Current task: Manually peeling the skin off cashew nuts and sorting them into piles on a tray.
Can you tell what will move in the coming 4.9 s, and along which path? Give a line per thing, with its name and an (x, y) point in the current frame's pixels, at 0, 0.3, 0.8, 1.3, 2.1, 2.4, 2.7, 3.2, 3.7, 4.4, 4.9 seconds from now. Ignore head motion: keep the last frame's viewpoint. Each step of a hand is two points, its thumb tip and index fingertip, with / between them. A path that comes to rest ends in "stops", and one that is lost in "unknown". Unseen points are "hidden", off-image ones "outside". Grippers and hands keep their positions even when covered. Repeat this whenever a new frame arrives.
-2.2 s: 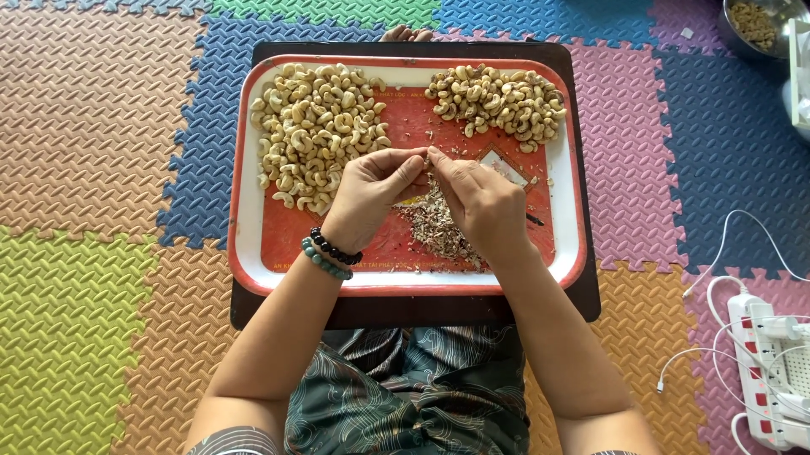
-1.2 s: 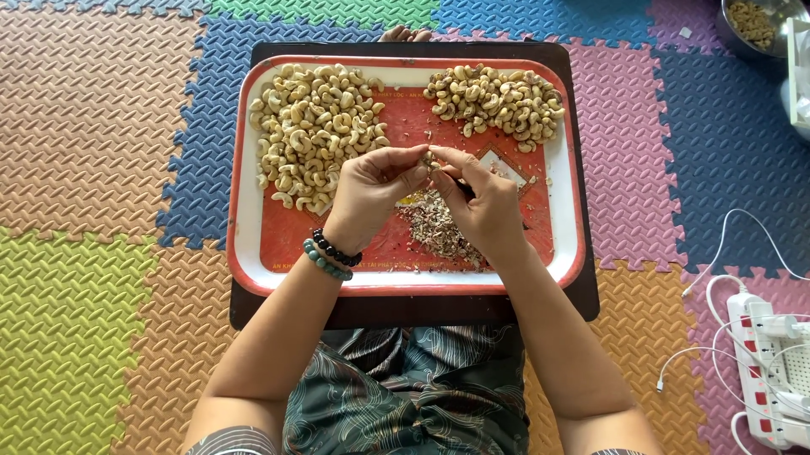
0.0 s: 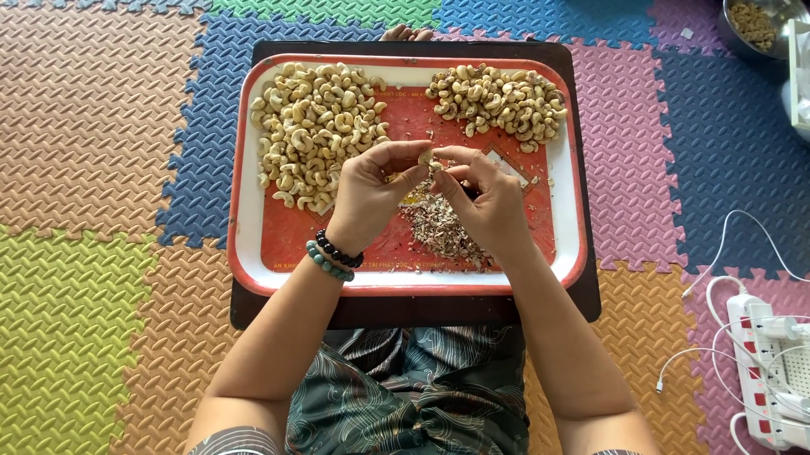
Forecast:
cashew nut: (427, 158) (429, 155) (431, 161) (431, 153) (429, 152) (431, 153) (430, 155) (428, 152) (432, 154) (428, 157) (418, 143)
left hand: (430, 167)/(425, 141) (424, 163)/(422, 147) (438, 175)/(428, 149) (421, 157)/(423, 134) (419, 160)/(424, 149) (416, 155)/(428, 148) (419, 154)/(430, 143) (412, 150)/(426, 141) (420, 153)/(431, 142) (418, 152)/(427, 145) (392, 141)/(391, 109)
right hand: (436, 171)/(434, 150) (439, 168)/(435, 154) (435, 170)/(434, 147) (445, 164)/(440, 140) (441, 166)/(432, 149) (443, 163)/(437, 146) (441, 164)/(435, 148) (440, 166)/(437, 147) (443, 163)/(439, 144) (444, 164)/(435, 152) (442, 161)/(441, 115)

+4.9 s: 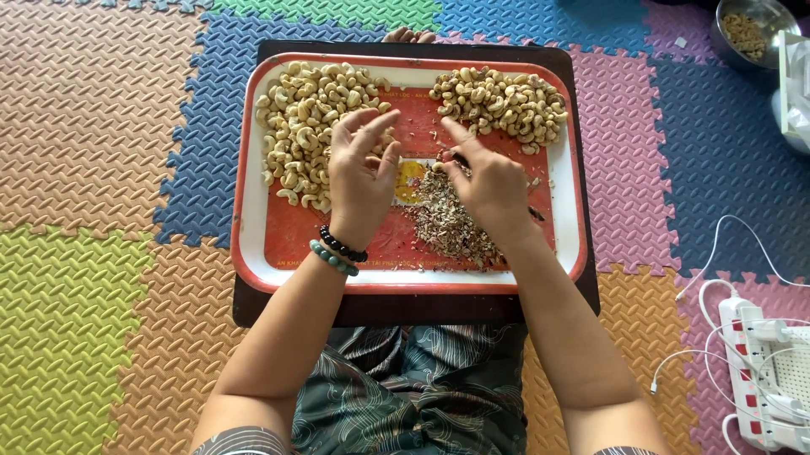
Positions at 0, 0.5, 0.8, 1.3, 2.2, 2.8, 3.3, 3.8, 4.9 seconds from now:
small black-handled peeling knife: (481, 177) (475, 179) (481, 171) (482, 186) (476, 191) stops
left hand: (398, 141)/(398, 109) (431, 170)/(430, 150) (426, 163)/(432, 148) (429, 157)/(433, 140) (418, 150)/(428, 145) (420, 152)/(430, 151) (423, 154)/(430, 152) (423, 150)/(430, 149) (435, 167)/(432, 144)
right hand: (447, 162)/(447, 116) (436, 181)/(447, 124) (447, 166)/(462, 121) (447, 165)/(444, 144) (440, 172)/(438, 153) (441, 178)/(434, 166) (437, 181)/(433, 171) (436, 169)/(431, 163) (443, 173)/(445, 146)

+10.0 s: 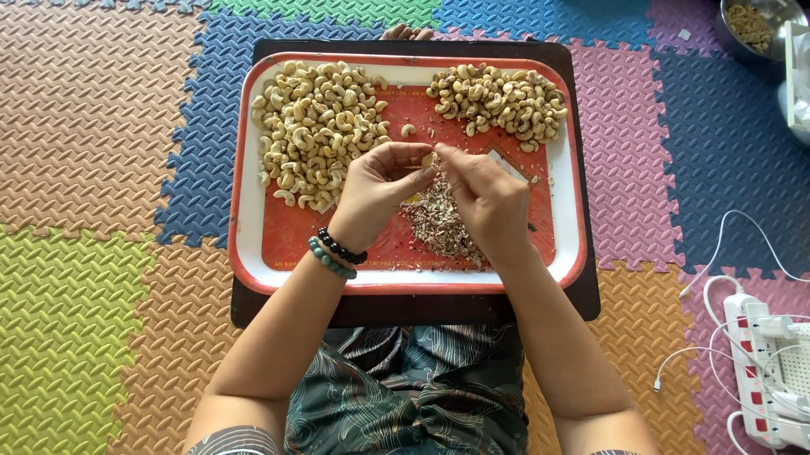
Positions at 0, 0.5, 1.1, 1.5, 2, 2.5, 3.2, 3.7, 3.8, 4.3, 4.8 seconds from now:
small black-handled peeling knife: (477, 191) (470, 188) (473, 189) (477, 189) (478, 187) (469, 190) (505, 165) (521, 137) (517, 138) (467, 153) (476, 170)
left hand: (437, 170)/(427, 149) (436, 174)/(424, 156) (436, 175)/(426, 162) (436, 176)/(427, 166) (436, 172)/(425, 162) (428, 169)/(422, 164) (416, 158)/(416, 158) (417, 173)/(433, 144) (409, 192)/(437, 159) (420, 160)/(426, 132) (416, 152)/(424, 141)
right hand: (450, 162)/(439, 146) (441, 170)/(435, 152) (439, 165)/(434, 158) (443, 162)/(441, 147) (444, 167)/(437, 152) (440, 170)/(434, 155) (492, 143)/(489, 120) (489, 119)/(478, 72) (484, 121)/(472, 78) (443, 157)/(451, 109) (446, 154)/(448, 123)

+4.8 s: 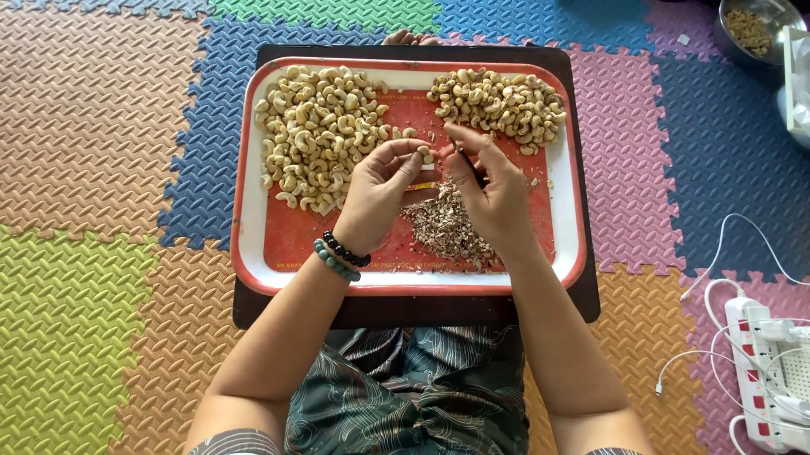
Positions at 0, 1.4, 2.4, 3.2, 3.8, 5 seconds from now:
small black-handled peeling knife: (475, 172) (469, 188) stops
left hand: (416, 154)/(423, 143) (418, 153)/(423, 147) (423, 163)/(423, 144) (430, 168)/(427, 148) stops
right hand: (445, 156)/(447, 126) (439, 163)/(433, 151) (439, 165)/(435, 143) (438, 166)/(437, 145) (447, 161)/(441, 143) (446, 162)/(438, 152)

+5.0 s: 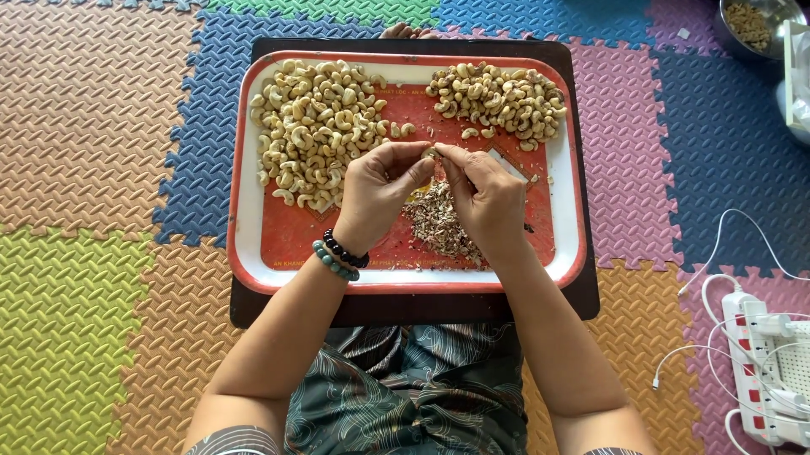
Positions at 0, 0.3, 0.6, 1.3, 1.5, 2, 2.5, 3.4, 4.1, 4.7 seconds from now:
left hand: (431, 161)/(426, 144) (419, 153)/(424, 136) (414, 151)/(416, 144) (417, 154)/(420, 141) (417, 154)/(421, 142) (416, 156)/(422, 146) (417, 155)/(420, 139) (417, 151)/(421, 141) (423, 157)/(420, 144) (422, 160)/(417, 136)
right hand: (446, 159)/(438, 149) (442, 157)/(436, 139) (432, 170)/(428, 158) (435, 169)/(432, 156) (436, 171)/(437, 144) (437, 168)/(436, 147) (444, 161)/(433, 149) (441, 165)/(435, 145) (442, 162)/(440, 143) (437, 172)/(436, 142)

